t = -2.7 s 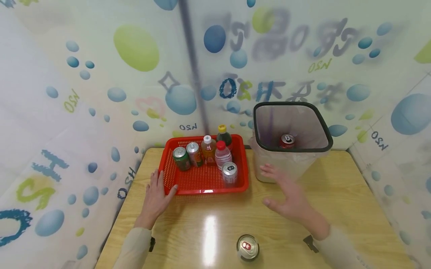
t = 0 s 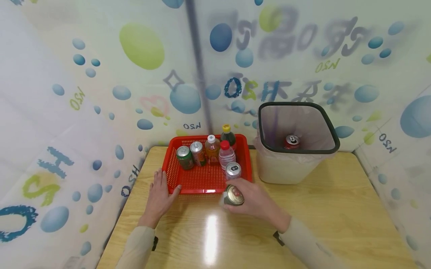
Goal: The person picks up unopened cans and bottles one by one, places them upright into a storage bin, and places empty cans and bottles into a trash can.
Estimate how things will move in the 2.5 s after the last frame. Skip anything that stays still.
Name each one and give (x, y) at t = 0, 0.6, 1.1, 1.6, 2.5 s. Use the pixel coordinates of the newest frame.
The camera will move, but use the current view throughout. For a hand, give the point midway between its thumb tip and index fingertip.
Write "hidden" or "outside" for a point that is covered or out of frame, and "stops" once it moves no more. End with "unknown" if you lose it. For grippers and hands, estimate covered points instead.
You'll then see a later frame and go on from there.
green can with gold top and red tab: (233, 196) (209, 171) stops
right hand: (222, 196) (200, 171) (200, 171) (200, 174) (199, 170)

